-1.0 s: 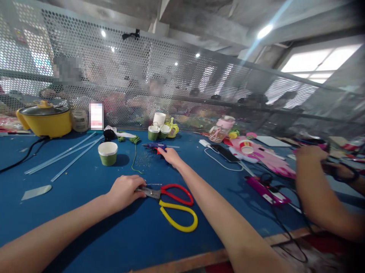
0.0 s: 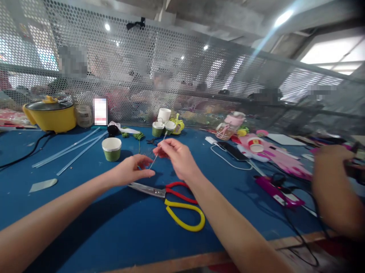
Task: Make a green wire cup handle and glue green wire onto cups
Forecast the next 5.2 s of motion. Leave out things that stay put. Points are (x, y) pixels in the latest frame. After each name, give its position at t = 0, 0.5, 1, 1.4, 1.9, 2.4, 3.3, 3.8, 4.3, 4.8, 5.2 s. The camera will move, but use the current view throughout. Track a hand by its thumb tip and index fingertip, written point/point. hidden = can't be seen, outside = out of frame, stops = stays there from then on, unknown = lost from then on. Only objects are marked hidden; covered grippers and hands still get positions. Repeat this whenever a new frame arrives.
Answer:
thin metal wire: (158, 151) (156, 150) (149, 159) (148, 159) (147, 162) (147, 162) (147, 162) (147, 161) (145, 167) (149, 161) (145, 169)
green yarn bundle: (139, 136) (140, 136) (139, 145) stops
left hand: (155, 173)/(153, 165) (144, 163)/(144, 166) (143, 160)/(144, 161) (142, 157)/(142, 160) (141, 158)/(142, 161) (142, 157)/(142, 160) (141, 157)/(141, 159) (139, 158)/(139, 161) (140, 159)/(140, 163) (141, 160)/(140, 164) (138, 159)/(139, 165)
right hand: (160, 143)/(158, 146) (158, 152)/(156, 154) (153, 159)/(152, 163) (151, 162)/(149, 162) (148, 165)/(150, 166) (149, 164)/(151, 168) (149, 164)/(151, 169) (150, 163)/(151, 169) (148, 168)/(148, 174) (151, 163)/(153, 167) (148, 171)/(149, 175)

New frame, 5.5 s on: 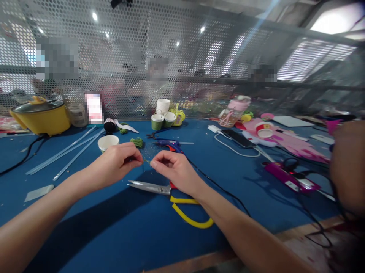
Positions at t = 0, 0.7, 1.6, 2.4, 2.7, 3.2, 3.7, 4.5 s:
thin metal wire: (148, 162) (148, 163) (150, 160) (151, 160) (148, 171) (150, 164) (151, 161) (150, 168)
left hand: (138, 160)/(139, 165) (139, 161)/(139, 165) (146, 162)/(143, 167) (145, 163)/(144, 168) (144, 164)/(144, 169) (147, 166)/(148, 171) stops
right hand: (151, 163)/(153, 167) (150, 164)/(154, 169) (152, 161)/(155, 166) (154, 160)/(156, 165) (152, 173)/(153, 179) (154, 164)/(154, 170) (154, 160)/(155, 166) (153, 169)/(154, 175)

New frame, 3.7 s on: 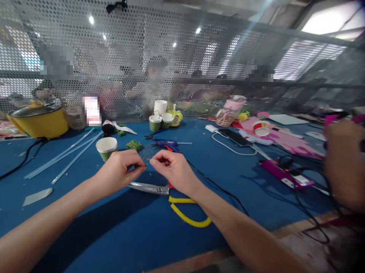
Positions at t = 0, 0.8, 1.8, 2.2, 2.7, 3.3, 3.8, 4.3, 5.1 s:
thin metal wire: (149, 162) (148, 169) (148, 163) (145, 174) (149, 164) (148, 163) (145, 165) stops
right hand: (151, 160)/(153, 166) (151, 169)/(151, 175) (149, 163)/(152, 168) (147, 176)/(149, 182) (152, 162)/(151, 167) (151, 160)/(151, 165) (148, 164)/(148, 168) (148, 171)/(147, 178) (150, 169)/(146, 172)

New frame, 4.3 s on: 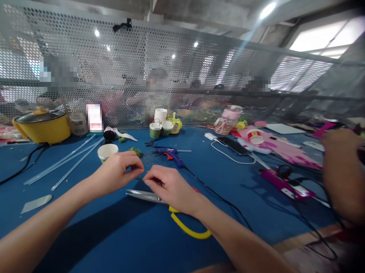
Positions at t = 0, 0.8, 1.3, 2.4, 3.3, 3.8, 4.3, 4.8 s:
thin metal wire: (143, 177) (144, 175) (146, 174) (144, 174) (147, 170) (144, 179) (149, 165) (148, 170)
left hand: (141, 169)/(140, 174) (142, 170)/(139, 175) (141, 169)/(143, 174) (143, 173)/(139, 177) (145, 173)/(143, 177) (141, 170)/(141, 176) (146, 167)/(148, 166) (148, 166)/(145, 169)
right hand: (148, 179)/(147, 186) (150, 177)/(146, 180) (152, 176)/(149, 181) (148, 174)/(147, 178) (148, 172)/(149, 173) (148, 179)/(146, 185) (149, 166)/(151, 167) (146, 171)/(148, 174)

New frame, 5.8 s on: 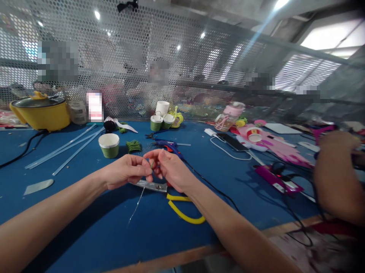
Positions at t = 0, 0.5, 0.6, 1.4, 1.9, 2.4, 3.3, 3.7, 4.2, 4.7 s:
thin metal wire: (140, 197) (137, 194) (138, 194) (135, 190) (140, 190) (135, 197) (135, 194) (136, 200) (138, 203) (133, 198)
left hand: (153, 170)/(148, 175) (153, 171)/(147, 175) (153, 173)/(147, 176) (150, 173)/(146, 176) (153, 169)/(147, 174) (147, 174)/(143, 176) (143, 173)/(140, 178) (145, 175)/(139, 183) (147, 173)/(141, 177) (144, 168)/(136, 175)
right hand: (156, 150)/(147, 160) (149, 158)/(152, 163) (148, 162)/(153, 166) (149, 160)/(154, 166) (148, 160)/(154, 166) (145, 164)/(152, 169) (142, 168)/(151, 173) (142, 167)/(151, 173) (148, 156)/(143, 166) (134, 163)/(142, 167)

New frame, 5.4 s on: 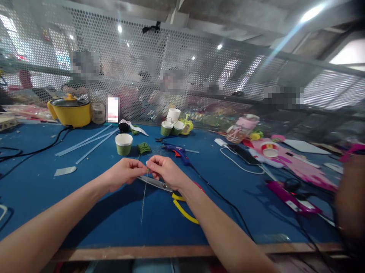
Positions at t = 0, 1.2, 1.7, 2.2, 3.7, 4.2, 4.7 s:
left hand: (151, 168)/(143, 175) (153, 173)/(147, 176) stops

